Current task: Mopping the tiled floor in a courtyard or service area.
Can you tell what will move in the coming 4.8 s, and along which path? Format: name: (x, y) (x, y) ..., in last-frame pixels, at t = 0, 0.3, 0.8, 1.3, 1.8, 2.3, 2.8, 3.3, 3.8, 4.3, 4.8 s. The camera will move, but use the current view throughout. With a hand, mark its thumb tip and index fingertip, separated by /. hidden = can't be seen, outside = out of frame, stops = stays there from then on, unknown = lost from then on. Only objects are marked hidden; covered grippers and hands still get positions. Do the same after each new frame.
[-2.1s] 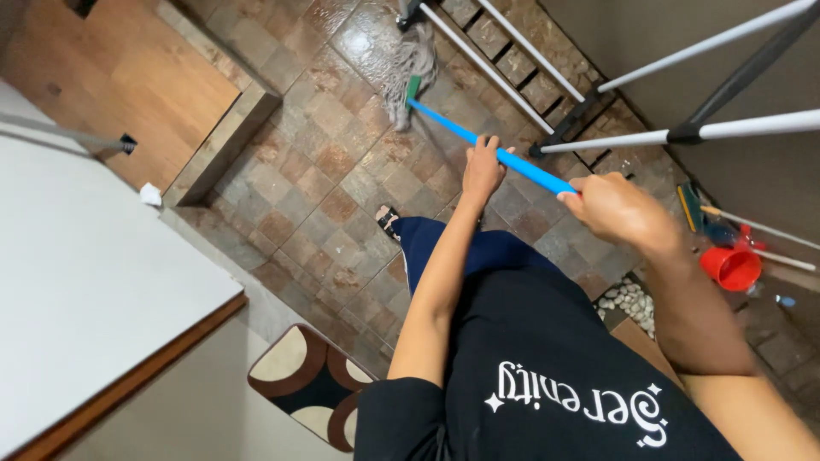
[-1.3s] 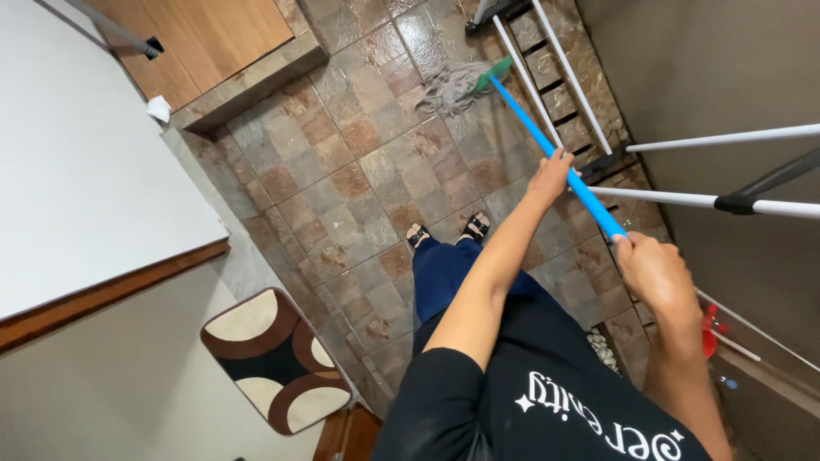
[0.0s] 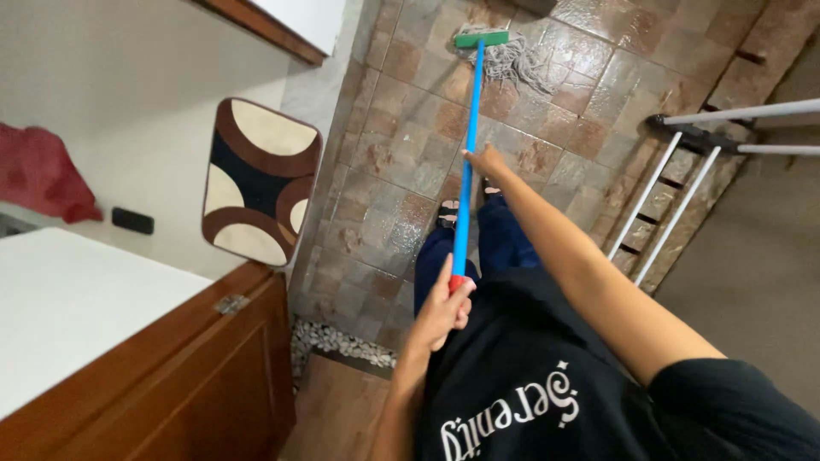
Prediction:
string mop with blue handle and green head: (473, 131) (492, 144) (568, 128) (436, 250) (528, 107) (473, 224) (589, 109) (494, 205) (561, 147) (480, 206) (604, 144)
left hand: (471, 286)/(453, 256) (489, 289)/(472, 267) (547, 237)/(530, 215) (422, 406)/(410, 399) (513, 207)/(498, 198) (478, 362)/(458, 341) (562, 205)/(550, 183) (482, 328)/(467, 302) (510, 229)/(513, 209) (456, 327)/(445, 299) (571, 227)/(570, 200)
right hand: (463, 153)/(489, 143) (480, 178)/(496, 159) (556, 146)/(561, 144) (407, 294)/(412, 323) (508, 138)/(518, 136) (463, 279)/(466, 273) (566, 134)/(568, 132) (503, 211)/(498, 221) (528, 169)/(521, 178) (450, 270)/(463, 266) (536, 203)/(559, 196)

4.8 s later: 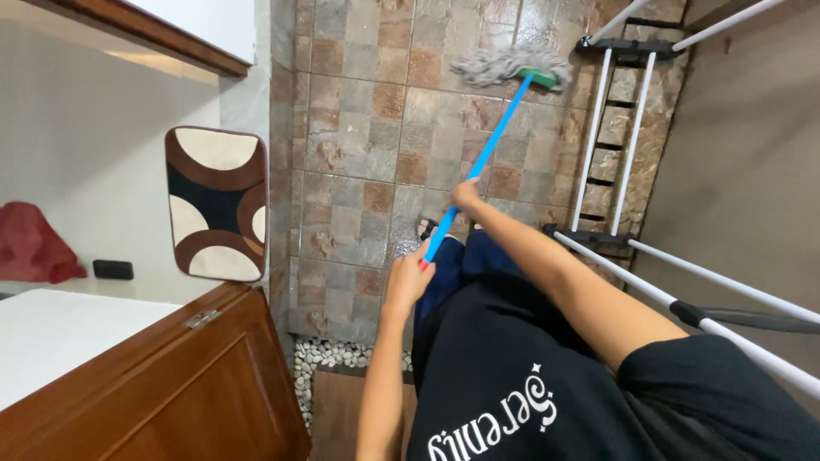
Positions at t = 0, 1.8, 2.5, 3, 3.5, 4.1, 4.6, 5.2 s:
string mop with blue handle and green head: (486, 155) (428, 187) (511, 202) (407, 181) (522, 177) (305, 191) (472, 147) (484, 81)
left hand: (434, 265)/(432, 235) (404, 335)/(391, 306) (453, 318)/(449, 291) (428, 322)/(412, 298) (467, 266)/(465, 247) (325, 315)/(304, 299) (435, 222)/(426, 212) (466, 130)/(495, 114)
right hand: (444, 212)/(466, 203) (415, 219)/(425, 228) (484, 209)/(477, 218) (405, 217)/(413, 220) (505, 188)/(501, 195) (313, 218)/(322, 206) (464, 161)/(467, 161) (477, 194)/(498, 175)

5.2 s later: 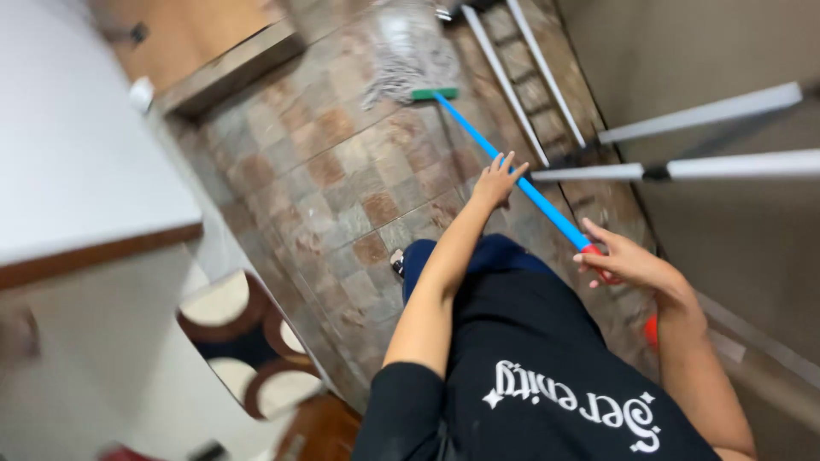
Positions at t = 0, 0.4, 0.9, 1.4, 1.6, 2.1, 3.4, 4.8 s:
string mop with blue handle and green head: (493, 154) (494, 165) (289, 230) (416, 182) (372, 184) (325, 206) (372, 194) (256, 184)
left hand: (506, 197)/(521, 167) (513, 213)/(509, 203) (342, 237)/(332, 240) (447, 220)/(441, 211) (415, 211)/(405, 206) (377, 224)/(375, 216) (416, 226)/(411, 220) (316, 207)/(313, 205)
right hand: (577, 256)/(578, 221) (513, 301)/(532, 286) (373, 278)/(366, 265) (424, 298)/(440, 280) (412, 292)/(421, 262) (400, 288)/(403, 263) (409, 289)/(418, 280) (337, 259)/(335, 235)

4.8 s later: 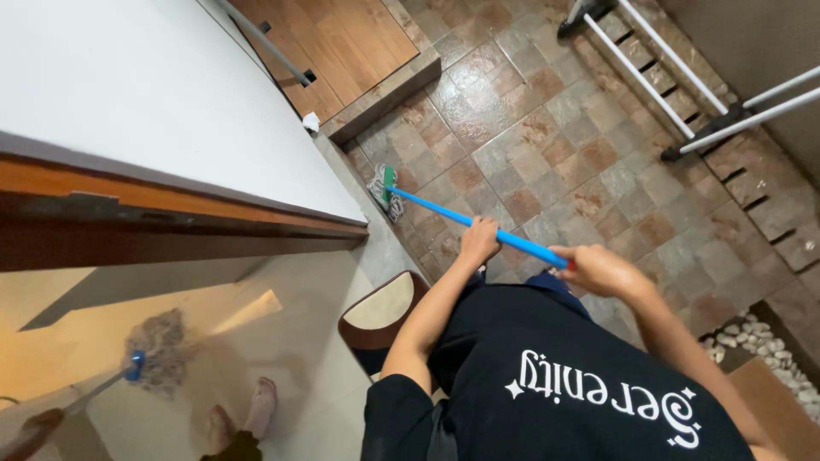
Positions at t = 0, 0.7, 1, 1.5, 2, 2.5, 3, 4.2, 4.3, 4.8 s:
string mop with blue handle and green head: (456, 218) (501, 191) (425, 232) (511, 211) (481, 248) (501, 230) (557, 201) (599, 218) (575, 226) (603, 200)
left hand: (501, 234)/(497, 232) (541, 214)/(540, 209) (475, 248)/(472, 240) (535, 243)/(539, 241) (521, 273)/(512, 268) (531, 254)/(530, 244) (564, 240)/(571, 236) (596, 255)/(602, 248) (579, 259)/(583, 253) (599, 239)/(601, 234)
right hand: (563, 273)/(552, 252) (564, 249)/(571, 241) (521, 273)/(516, 253) (571, 299)/(581, 284) (566, 307)/(564, 297) (573, 305)/(577, 304) (595, 299)/(607, 296) (658, 333)/(658, 320) (647, 331)/(644, 319) (633, 319)/(639, 316)

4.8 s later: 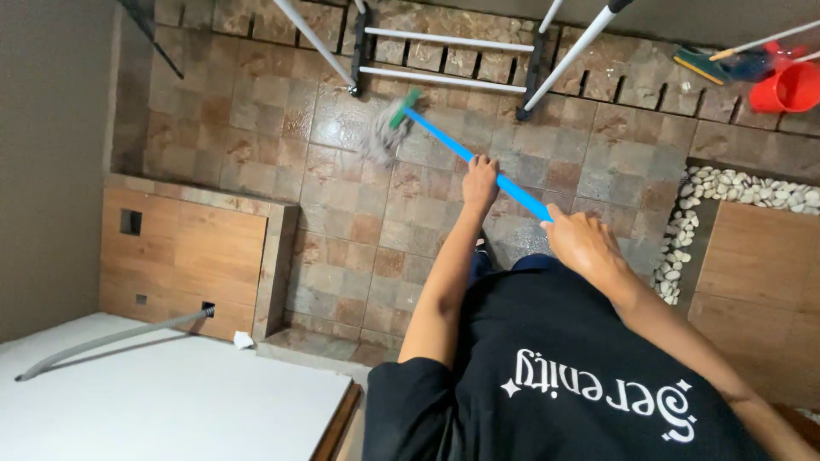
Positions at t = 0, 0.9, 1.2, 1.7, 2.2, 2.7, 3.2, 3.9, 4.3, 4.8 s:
string mop with blue handle and green head: (463, 152) (371, 282) (400, 182) (436, 146) (426, 233) (495, 124) (431, 249) (497, 179) (466, 243) (474, 233)
left hand: (497, 174)/(495, 169) (412, 265)/(409, 259) (445, 178)/(444, 173) (488, 136)/(478, 142) (459, 205)/(451, 207) (547, 108)/(540, 104) (470, 219)/(466, 218) (548, 143)/(538, 151) (508, 205)/(504, 210) (517, 189)/(514, 198)
right hand: (545, 223)/(551, 215) (442, 259)/(440, 252) (486, 202)/(490, 193) (531, 155)/(534, 149) (507, 186)/(496, 178) (611, 89)/(609, 73) (509, 221)/(499, 208) (606, 160)/(597, 133) (558, 208)/(546, 193) (572, 199)/(568, 183)

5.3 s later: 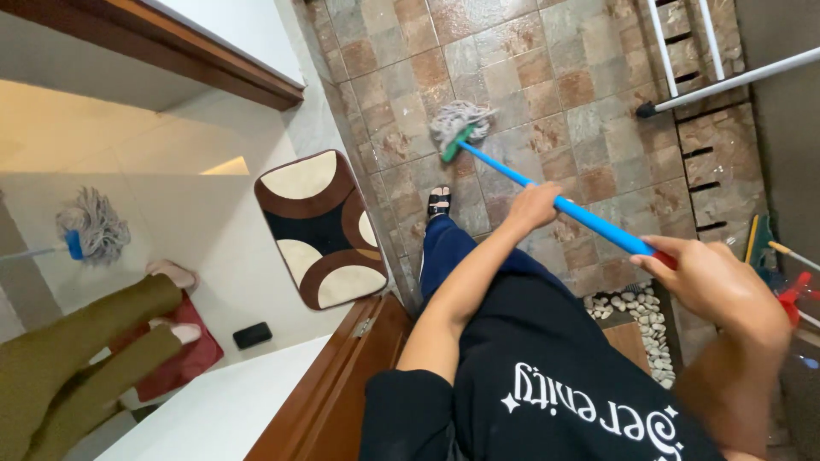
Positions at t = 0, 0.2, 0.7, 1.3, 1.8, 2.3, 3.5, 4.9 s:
string mop with blue handle and green head: (519, 178) (434, 184) (559, 165) (489, 181) (406, 179) (550, 127) (550, 133) (640, 89)
left hand: (563, 202)/(557, 198) (483, 197)/(473, 198) (593, 197)/(587, 190) (524, 207)/(512, 206) (437, 199)/(431, 197) (530, 174)/(540, 170) (529, 184)/(532, 180) (597, 148)/(598, 135)
right hand: (632, 259)/(642, 246) (538, 243)/(535, 227) (670, 268)/(673, 251) (587, 263)/(581, 241) (493, 250)/(493, 232) (547, 253)/(553, 252) (568, 274)/(567, 275) (627, 229)/(621, 227)

